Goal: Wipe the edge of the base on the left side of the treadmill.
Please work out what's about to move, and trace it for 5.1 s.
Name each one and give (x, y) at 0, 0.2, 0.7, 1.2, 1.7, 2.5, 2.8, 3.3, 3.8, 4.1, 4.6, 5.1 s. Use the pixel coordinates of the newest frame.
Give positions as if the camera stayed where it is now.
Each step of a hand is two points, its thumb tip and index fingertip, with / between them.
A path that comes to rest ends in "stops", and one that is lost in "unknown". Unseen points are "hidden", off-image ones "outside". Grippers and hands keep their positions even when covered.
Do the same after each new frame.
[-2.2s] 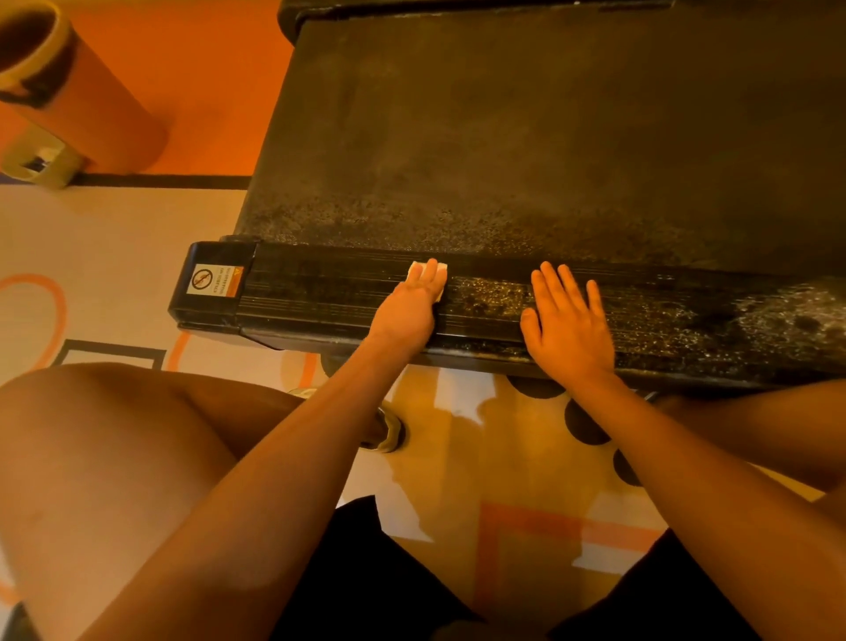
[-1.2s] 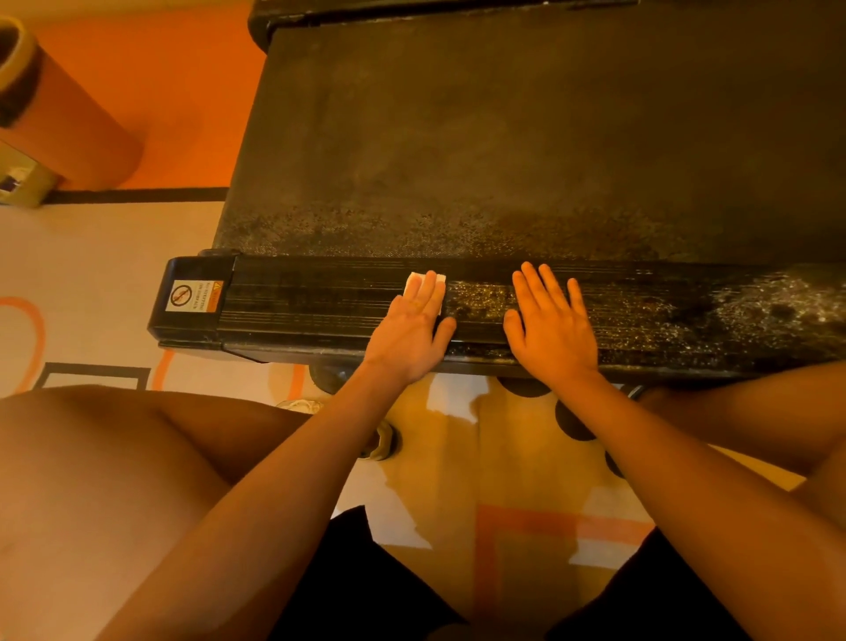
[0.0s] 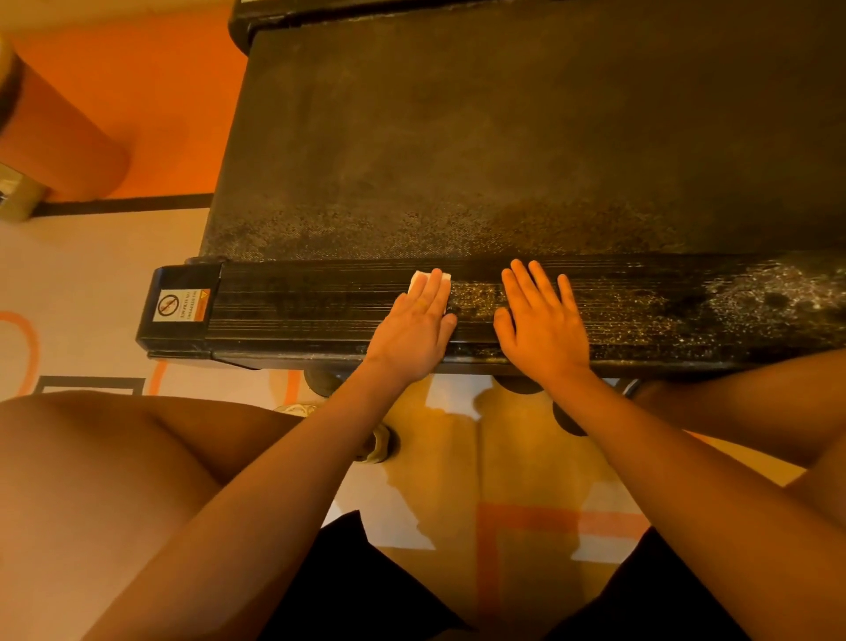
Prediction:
small folded white wipe: (430, 287) (434, 287) (436, 302) (442, 307) (454, 291) (446, 307) (453, 312) (462, 307) (471, 316) (468, 284) (476, 286) (484, 304)
left hand: (452, 312)/(442, 276) (455, 319)/(447, 281) (454, 342)/(448, 299) (464, 342)/(455, 300) (476, 325)/(467, 282) (386, 304)/(364, 275) (391, 300)/(364, 272) stops
right hand: (502, 306)/(513, 271) (502, 307)/(513, 272) (502, 306)/(513, 271) (502, 307)/(513, 273) (503, 308)/(513, 272) (430, 331)/(460, 284) (419, 335)/(447, 291) (430, 331)/(455, 287) (440, 343)/(466, 298) (437, 303)/(463, 265) (446, 310)/(473, 269) (449, 333)/(480, 287)

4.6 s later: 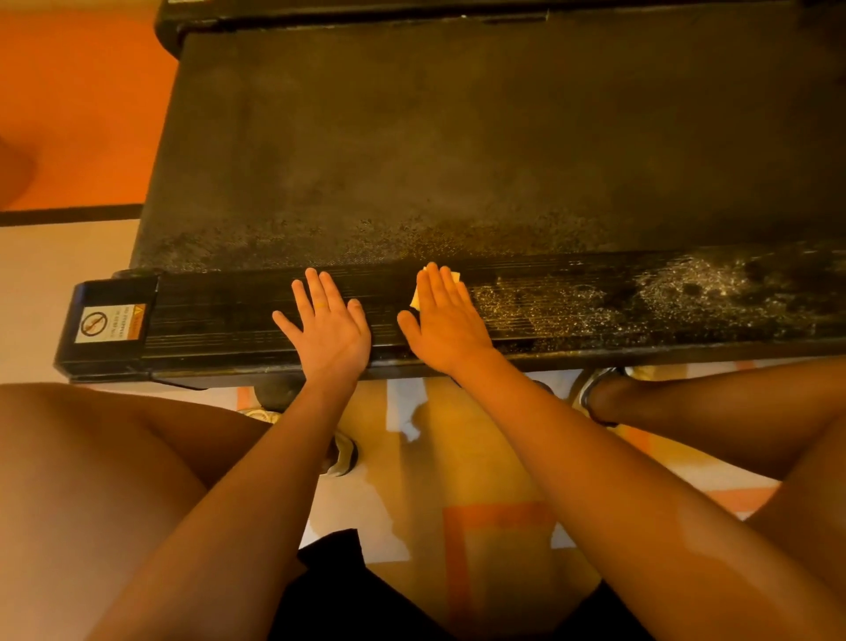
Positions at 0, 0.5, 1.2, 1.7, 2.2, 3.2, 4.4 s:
small folded white wipe: (434, 288) (442, 305) (451, 295) (459, 288) (468, 286) (522, 335) (639, 330)
left hand: (349, 301)/(320, 275) (349, 301)/(320, 275) (351, 300)/(320, 276) (353, 300)/(322, 276) (382, 308)/(363, 275) (401, 309)/(386, 276) (401, 308)/(385, 276)
right hand: (406, 313)/(429, 272) (409, 335)/(437, 288) (417, 316)/(446, 276) (423, 307)/(453, 269) (433, 308)/(462, 266) (531, 363)/(517, 308) (638, 367)/(646, 305)

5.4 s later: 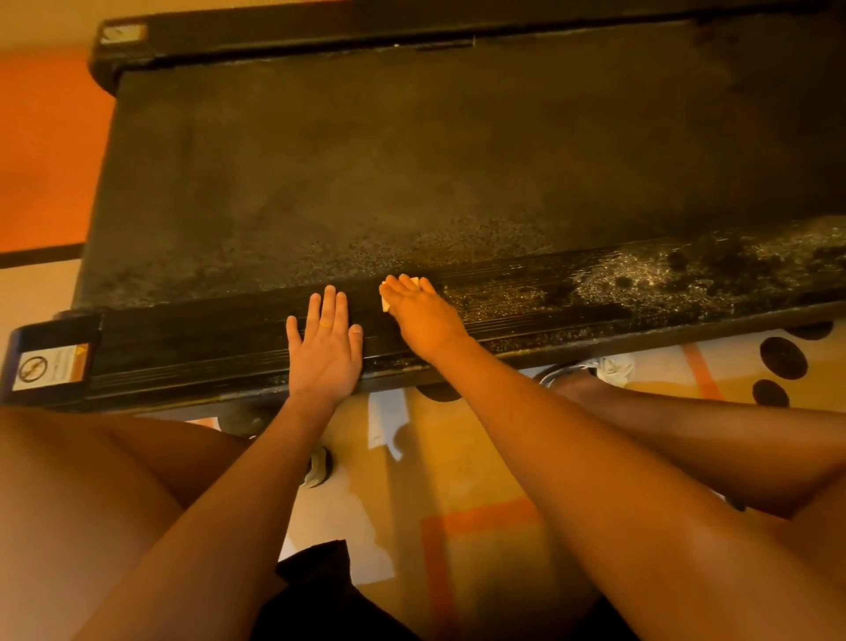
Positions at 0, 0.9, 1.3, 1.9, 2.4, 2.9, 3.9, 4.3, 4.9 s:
small folded white wipe: (398, 293) (482, 266) (454, 269) (514, 260) (479, 265) (418, 321) (425, 330) (425, 328) (434, 308)
right hand: (408, 307)/(384, 275) (490, 273)/(479, 262) (459, 272)/(447, 262) (523, 265)/(510, 253) (490, 272)/(479, 260) (398, 353)/(409, 310) (407, 351)/(416, 316) (404, 351)/(418, 312) (409, 326)/(427, 291)

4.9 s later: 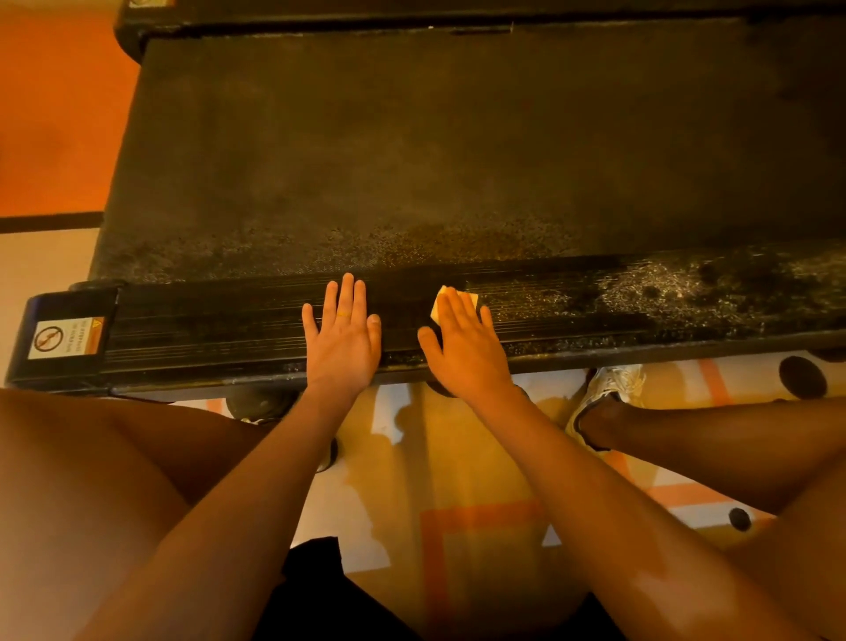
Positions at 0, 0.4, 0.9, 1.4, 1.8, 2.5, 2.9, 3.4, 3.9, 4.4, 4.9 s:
small folded white wipe: (453, 305) (458, 314) (462, 303) (465, 298) (474, 311) (486, 308) (495, 309) (499, 314) (500, 281) (504, 286) (513, 284)
left hand: (369, 315)/(355, 282) (370, 315)/(356, 282) (371, 314)/(357, 282) (371, 313)/(356, 281) (372, 314)/(355, 281) (374, 314)/(355, 281) (375, 314)/(355, 282) (420, 316)/(405, 280) (454, 311)/(440, 280) stops
right hand: (427, 322)/(447, 287) (430, 333)/(451, 296) (433, 321)/(457, 285) (438, 321)/(459, 285) (448, 338)/(468, 296) (454, 328)/(480, 290) (467, 326)/(490, 291) (474, 337)/(492, 297) (486, 306)/(494, 268) (485, 311)/(498, 274) (493, 306)/(506, 270)

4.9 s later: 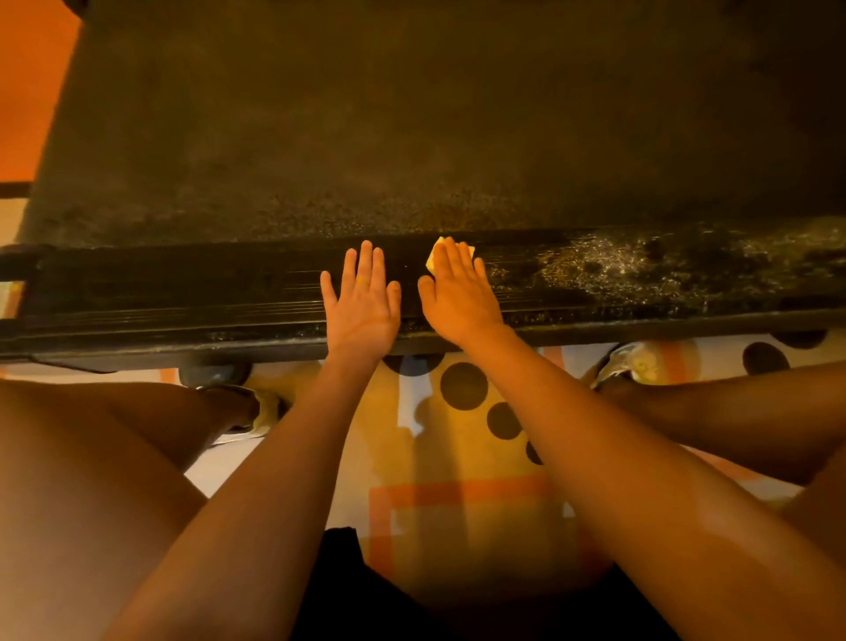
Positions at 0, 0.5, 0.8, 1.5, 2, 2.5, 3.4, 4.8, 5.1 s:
small folded white wipe: (449, 256) (453, 250) (451, 285) (465, 261) (470, 256) (478, 257) (502, 255) (557, 294) (622, 299)
left hand: (391, 281)/(373, 250) (391, 282)/(373, 250) (390, 282)/(374, 249) (393, 280)/(374, 248) (393, 280)/(373, 247) (393, 279)/(374, 247) (397, 278)/(381, 247) (460, 275)/(447, 246) (460, 275)/(447, 248)
right hand: (427, 279)/(444, 243) (427, 272)/(449, 236) (427, 308)/(449, 267) (439, 282)/(460, 247) (440, 281)/(467, 243) (449, 282)/(475, 244) (470, 280)/(502, 239) (571, 320)/(554, 269) (630, 336)/(607, 289)

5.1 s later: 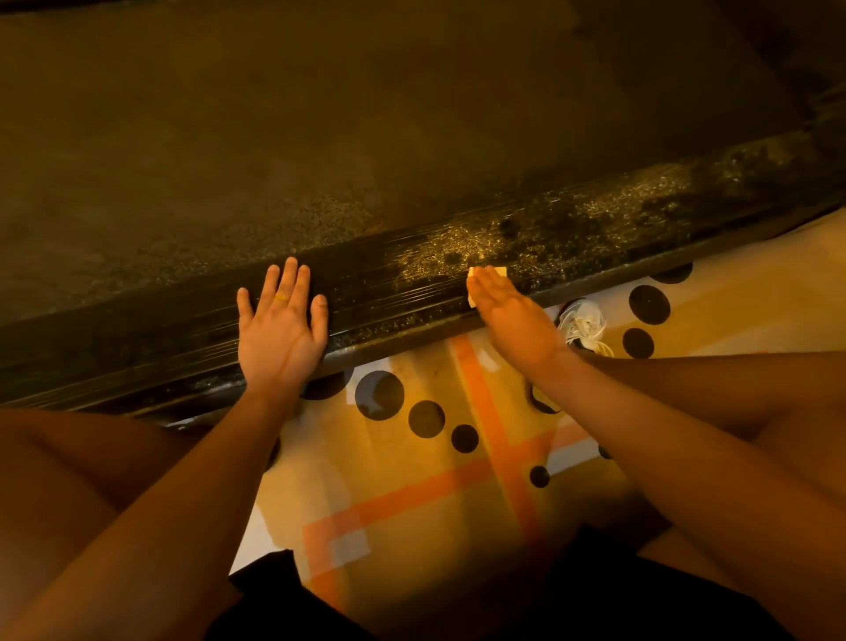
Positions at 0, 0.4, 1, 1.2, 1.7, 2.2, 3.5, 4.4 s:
small folded white wipe: (485, 284) (519, 277) (557, 265) (566, 257) (595, 254) (363, 293) (396, 230) (415, 226)
right hand: (501, 318)/(470, 277) (552, 302)/(514, 260) (574, 293)/(541, 253) (581, 284)/(566, 257) (613, 279)/(598, 257) (389, 316)/(347, 280) (403, 234)/(394, 226) (423, 228)/(410, 221)

